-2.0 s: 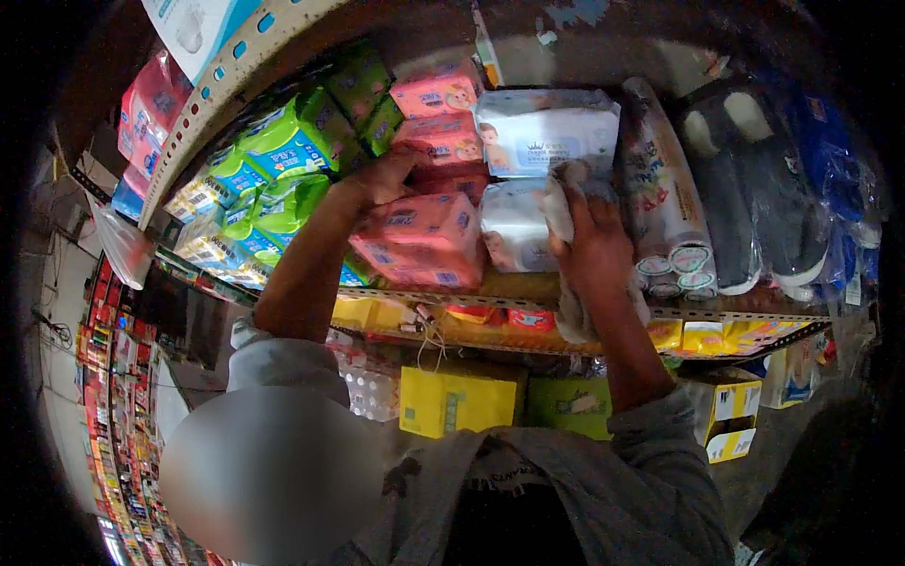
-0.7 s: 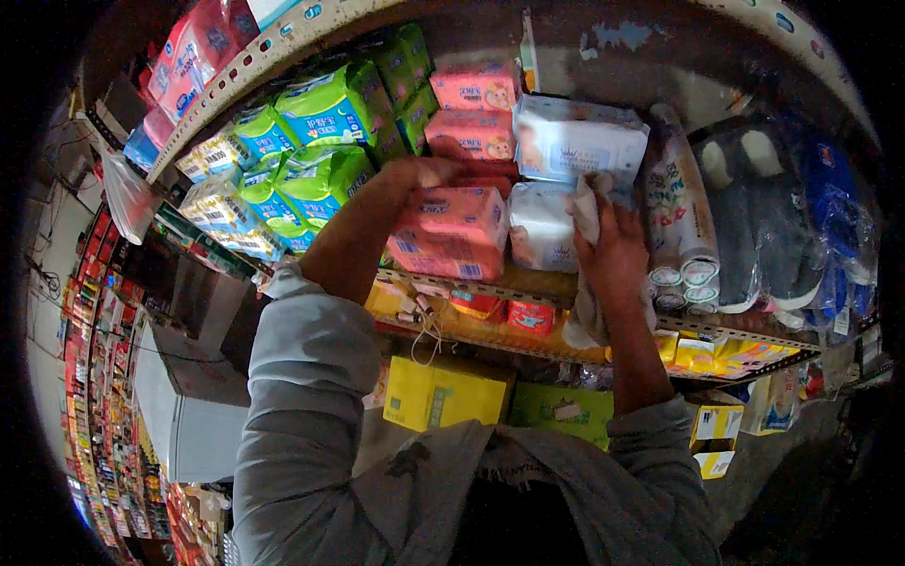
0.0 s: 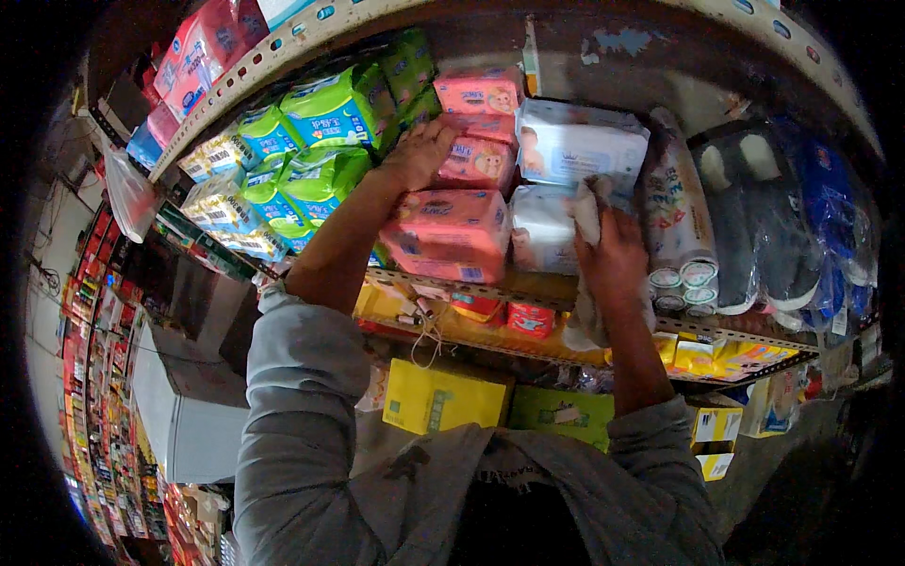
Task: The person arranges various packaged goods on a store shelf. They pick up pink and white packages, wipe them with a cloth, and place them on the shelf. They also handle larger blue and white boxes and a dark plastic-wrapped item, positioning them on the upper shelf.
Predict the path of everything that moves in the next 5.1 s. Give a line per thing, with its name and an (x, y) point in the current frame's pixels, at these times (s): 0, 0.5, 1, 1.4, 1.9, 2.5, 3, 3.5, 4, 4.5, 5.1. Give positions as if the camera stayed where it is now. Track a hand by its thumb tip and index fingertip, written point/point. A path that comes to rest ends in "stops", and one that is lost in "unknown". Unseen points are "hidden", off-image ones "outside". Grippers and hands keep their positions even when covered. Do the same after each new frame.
pink baby wipes pack: (450, 226) (450, 226) (450, 226) (447, 185) (446, 139) (443, 209) (453, 212) (453, 212) (453, 212) (453, 212) (449, 223)
left hand: (439, 152)/(455, 130) (443, 167)/(453, 131) (462, 174)/(461, 132) (427, 203)/(439, 144) (422, 159)/(418, 101) (429, 224)/(444, 168) (455, 179)/(454, 158) (460, 178)/(467, 177) (460, 178)/(471, 182) (476, 165)/(474, 156) (432, 256)/(449, 181)

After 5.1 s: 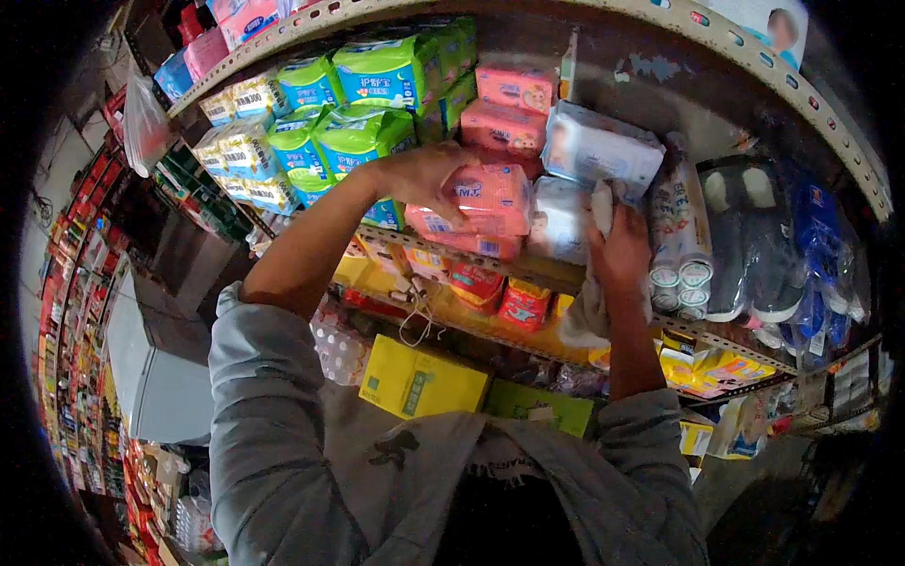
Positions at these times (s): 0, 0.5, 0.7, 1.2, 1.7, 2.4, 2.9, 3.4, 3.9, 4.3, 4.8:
pink baby wipes pack: (474, 198) (474, 196) (488, 151) (497, 147) (497, 153) (494, 146) stops
pink baby wipes pack: (467, 239) (467, 239) (467, 239) (467, 239) (467, 239) (467, 239) (471, 228) (469, 231) (474, 203) stops
left hand: (455, 225)/(481, 159) (457, 226)/(469, 161) (470, 165)/(467, 123) (488, 137)/(511, 144) (503, 146)/(487, 121) (504, 167)/(504, 130) (465, 229)/(475, 190) (452, 230)/(465, 196) (464, 193)/(481, 140) (501, 169)/(507, 116) (509, 172)/(496, 130)

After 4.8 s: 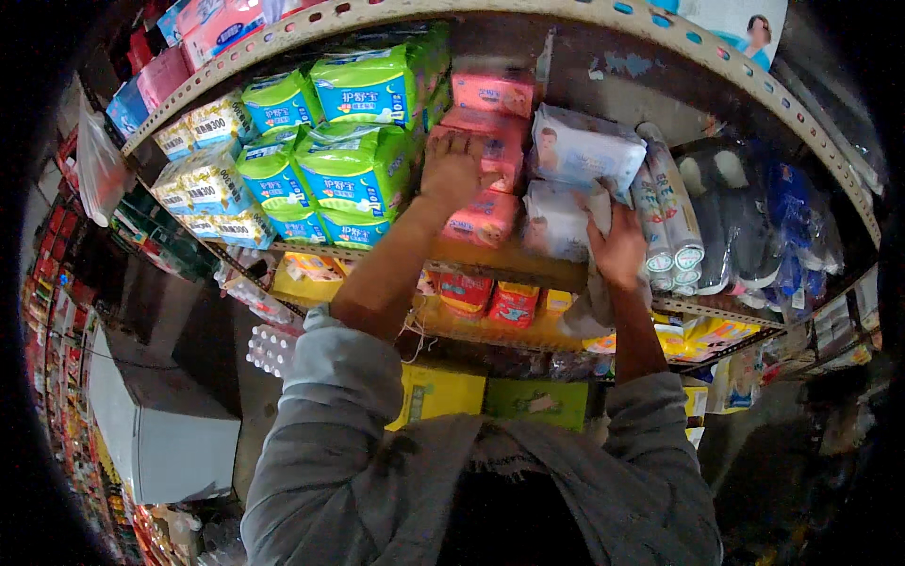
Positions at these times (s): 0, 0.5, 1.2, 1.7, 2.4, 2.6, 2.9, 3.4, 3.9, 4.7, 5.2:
grey cleaning cloth: (594, 262) (605, 260) (581, 184) (567, 177) (522, 252) (467, 246) (443, 251) (492, 339) (497, 311) (466, 350) (470, 264)
pink baby wipes pack: (492, 95) (492, 95) (509, 94) (500, 79) (444, 280) (424, 300) (420, 315) (417, 298) (410, 284) (445, 272) (423, 308)
left hand: (497, 178)/(478, 137) (508, 180)/(488, 135) (506, 181)/(486, 139) (500, 182)/(487, 138) (440, 332)/(383, 271) (429, 340)/(377, 287) (421, 352)/(385, 302) (394, 355)/(370, 291) (393, 332)/(352, 277) (411, 332)/(388, 274) (386, 292)/(387, 268)
right hand: (591, 225)/(609, 201) (602, 221)/(619, 208) (526, 91)/(543, 66) (530, 72)/(552, 51) (520, 273)/(520, 244) (451, 302)/(441, 250) (441, 281)/(440, 260) (486, 248)/(464, 254) (516, 245)/(483, 239) (472, 257)/(445, 250) (453, 263)/(444, 257)

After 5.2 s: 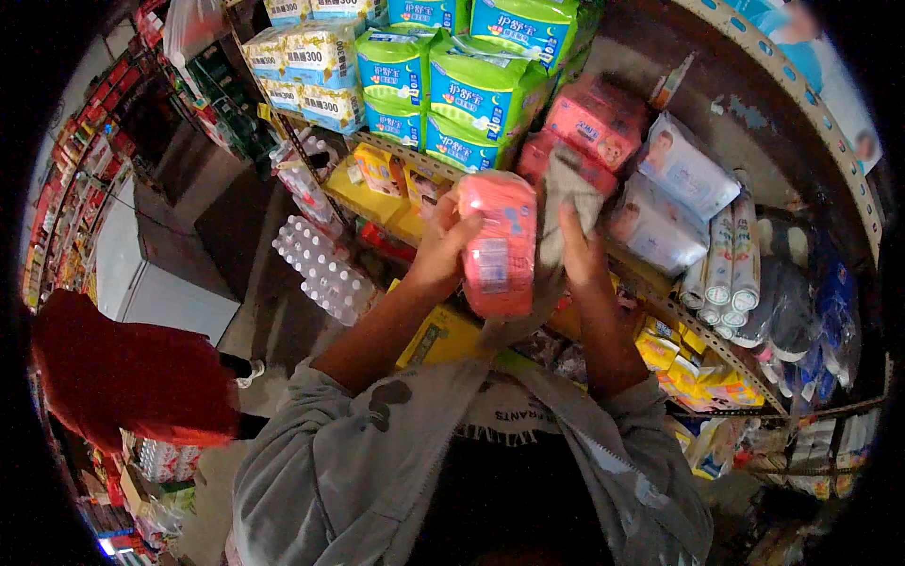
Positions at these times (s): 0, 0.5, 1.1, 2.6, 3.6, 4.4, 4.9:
grey cleaning cloth: (560, 219) (518, 223) (513, 270) (605, 234) (661, 244) (632, 183) (644, 188)
pink baby wipes pack: (498, 243) (474, 207) (463, 175) (574, 134) (583, 134) stops
left hand: (477, 209)/(481, 190) (485, 194)/(460, 164) (427, 158)/(422, 138) (540, 235)/(545, 210) (613, 144)/(603, 120) stops
right hand: (547, 211)/(535, 203) (496, 220)/(510, 170) (567, 217)/(531, 211) (608, 160)/(637, 135) (667, 206)/(665, 174) (583, 88)/(587, 78) (610, 109)/(604, 103)

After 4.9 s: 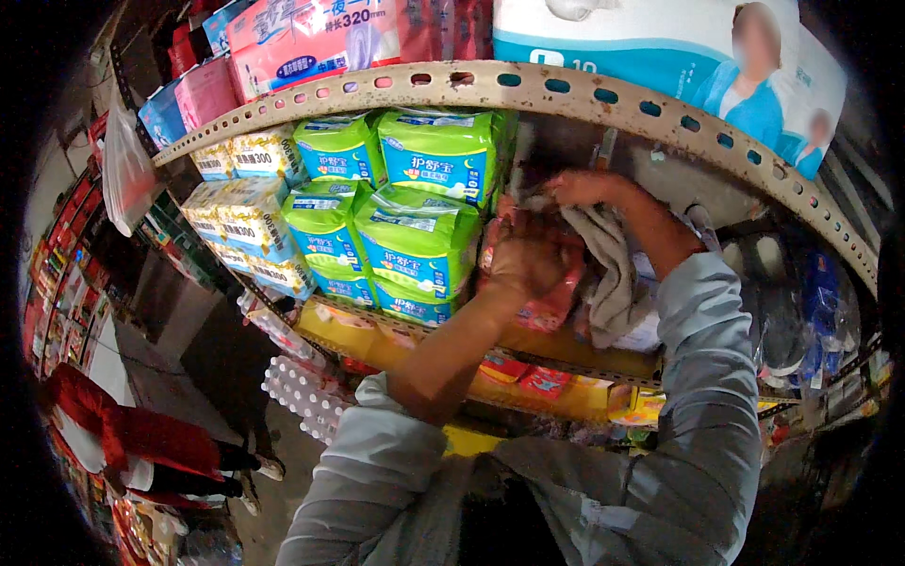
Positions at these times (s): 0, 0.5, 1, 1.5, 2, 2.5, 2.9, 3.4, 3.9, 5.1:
grey cleaning cloth: (605, 269) (585, 285) (630, 253) (651, 322) (642, 321) (635, 327) (630, 329) (634, 326) (635, 321) (641, 331)
white and blue baby wipes pack: (654, 232) (654, 232) (652, 234) (650, 236) (645, 239) (666, 245) (652, 246) (656, 246) (654, 245) (621, 306)
left hand: (568, 251)/(555, 220) (563, 250)/(550, 215) (561, 249)/(553, 221) (609, 219)/(590, 177) (616, 232)/(584, 180) (648, 258)/(626, 189) (627, 256)/(602, 182) (649, 259)/(611, 196) (654, 255)/(617, 199) (616, 357)/(590, 309)
right hand: (553, 200)/(544, 193) (547, 172)/(551, 158) (630, 215)/(614, 196) (669, 280)/(675, 267) (659, 285)/(668, 266) (657, 282)/(676, 261) (650, 283)/(668, 259) (655, 279)/(677, 258) (658, 278)/(672, 262) (651, 248)/(658, 234)

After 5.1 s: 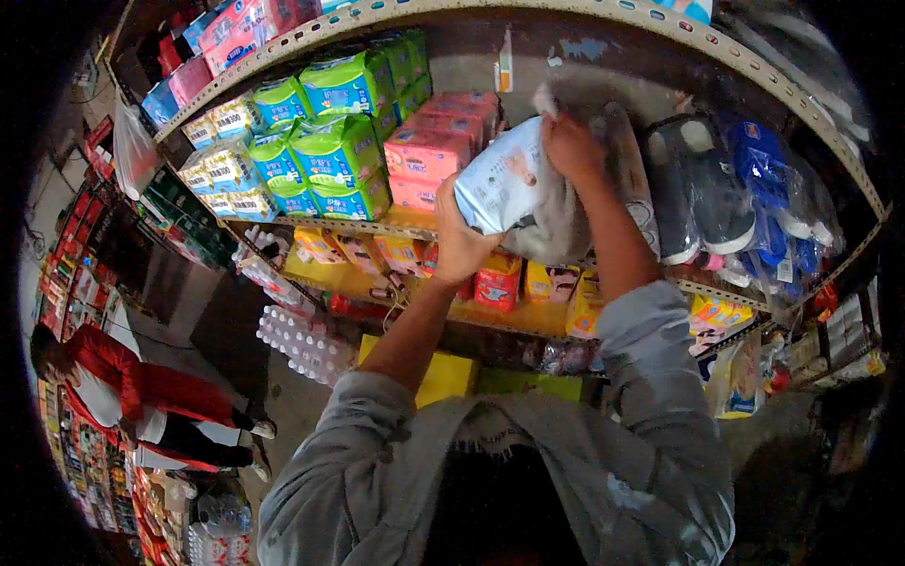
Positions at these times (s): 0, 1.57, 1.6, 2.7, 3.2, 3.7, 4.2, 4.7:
grey cleaning cloth: (552, 212) (513, 250) (510, 251) (490, 277) (459, 310) (531, 247) (543, 242) (548, 227)
white and blue baby wipes pack: (506, 177) (506, 144) (504, 144) (479, 176) (415, 248) (376, 204) (423, 87) (422, 104)
left hand: (508, 223)/(463, 173) (459, 179)/(471, 162) (456, 179)/(470, 162) (425, 225)/(435, 195) (376, 298)/(386, 264) (341, 251)/(327, 225) (426, 97)/(376, 88) (474, 179)/(444, 145)
right hand: (540, 130)/(553, 122) (556, 170)/(512, 158) (549, 173)/(510, 161) (540, 199)/(501, 184) (462, 251)/(446, 253) (521, 227)/(525, 213) (540, 199)/(547, 189) (552, 209)/(556, 202)

